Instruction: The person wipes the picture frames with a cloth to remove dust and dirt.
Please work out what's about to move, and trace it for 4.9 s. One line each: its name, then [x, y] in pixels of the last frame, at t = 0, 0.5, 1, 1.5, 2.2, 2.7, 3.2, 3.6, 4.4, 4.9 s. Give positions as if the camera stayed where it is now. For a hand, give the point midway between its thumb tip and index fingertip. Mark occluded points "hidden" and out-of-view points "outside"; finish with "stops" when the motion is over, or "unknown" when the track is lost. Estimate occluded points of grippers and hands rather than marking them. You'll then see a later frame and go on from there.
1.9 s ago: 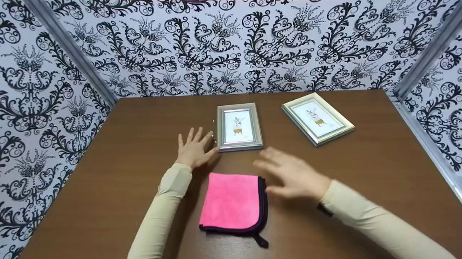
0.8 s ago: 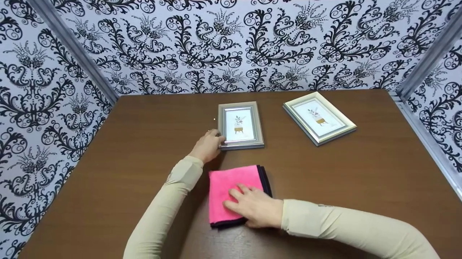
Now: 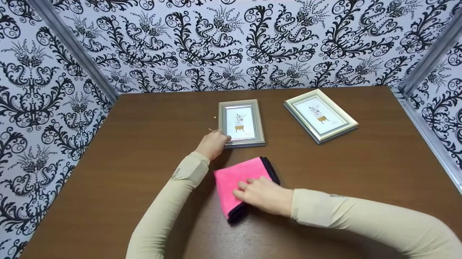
pink cloth with black trim: [245, 186] [266, 159] [287, 128] [298, 114] [291, 113] [273, 120] [276, 122] [253, 124] [270, 121] [248, 123]
gray-beige picture frame: [241, 123] [241, 123] [247, 127] [256, 134] [266, 147] [273, 155] stops
left hand: [227, 143] [228, 145] [235, 150] [243, 159] [253, 173] [258, 181] stops
right hand: [246, 197] [279, 159] [300, 129] [309, 116] [301, 114] [281, 121] [273, 130] [251, 131] [268, 130] [248, 132]

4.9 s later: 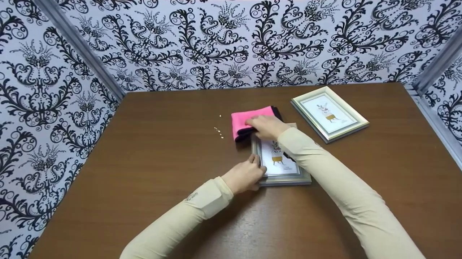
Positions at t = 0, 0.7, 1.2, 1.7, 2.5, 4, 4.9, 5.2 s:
pink cloth with black trim: [254, 122] [272, 119] [266, 127] [283, 126] [279, 129] [287, 125] [300, 165] [291, 148]
right hand: [253, 131] [271, 128] [268, 140] [280, 140] [282, 140] [293, 132] [309, 174] [299, 155]

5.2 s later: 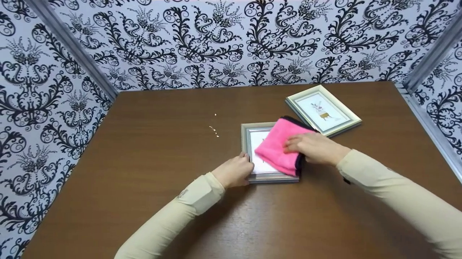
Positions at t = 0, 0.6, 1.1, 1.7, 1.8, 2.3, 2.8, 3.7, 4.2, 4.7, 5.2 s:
pink cloth with black trim: [286, 146] [282, 132] [288, 163] [281, 129] [281, 127] [281, 119] [290, 150] [286, 127] [289, 150] [292, 142] [280, 119]
right hand: [294, 153] [289, 141] [295, 172] [287, 136] [285, 134] [286, 126] [289, 158] [288, 132] [283, 152] [286, 140] [281, 127]

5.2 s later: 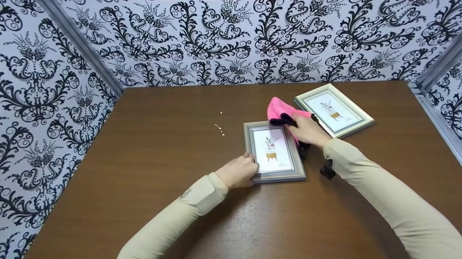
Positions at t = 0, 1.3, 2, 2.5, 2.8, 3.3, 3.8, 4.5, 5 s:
pink cloth with black trim: [288, 119] [268, 130] [282, 128] [255, 138] [269, 134] [277, 140] [258, 143] [285, 146] [260, 148]
right hand: [289, 126] [272, 142] [275, 143] [259, 149] [274, 147] [272, 155] [264, 159] [283, 161] [266, 167]

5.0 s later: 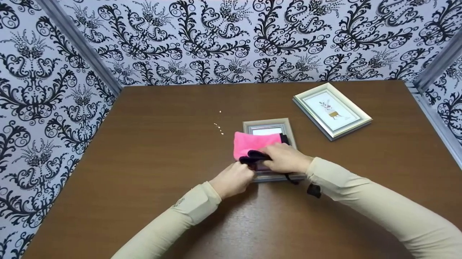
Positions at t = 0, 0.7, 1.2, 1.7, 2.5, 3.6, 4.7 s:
pink cloth with black trim: [259, 147] [271, 160] [279, 162] [260, 162] [293, 160] [288, 168] [280, 171]
left hand: [251, 179] [241, 143] [250, 125] [249, 123] [252, 125] stops
right hand: [265, 165] [276, 175] [278, 178] [261, 174] [289, 176] [292, 180] [288, 181]

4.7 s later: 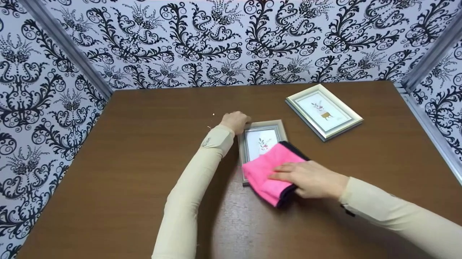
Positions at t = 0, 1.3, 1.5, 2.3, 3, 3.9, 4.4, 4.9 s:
pink cloth with black trim: [274, 173] [275, 196] [296, 192] [254, 198] [275, 181] [254, 152] [255, 160] [260, 173]
right hand: [282, 183] [283, 203] [300, 199] [264, 206] [290, 187] [248, 157] [255, 168] [259, 179]

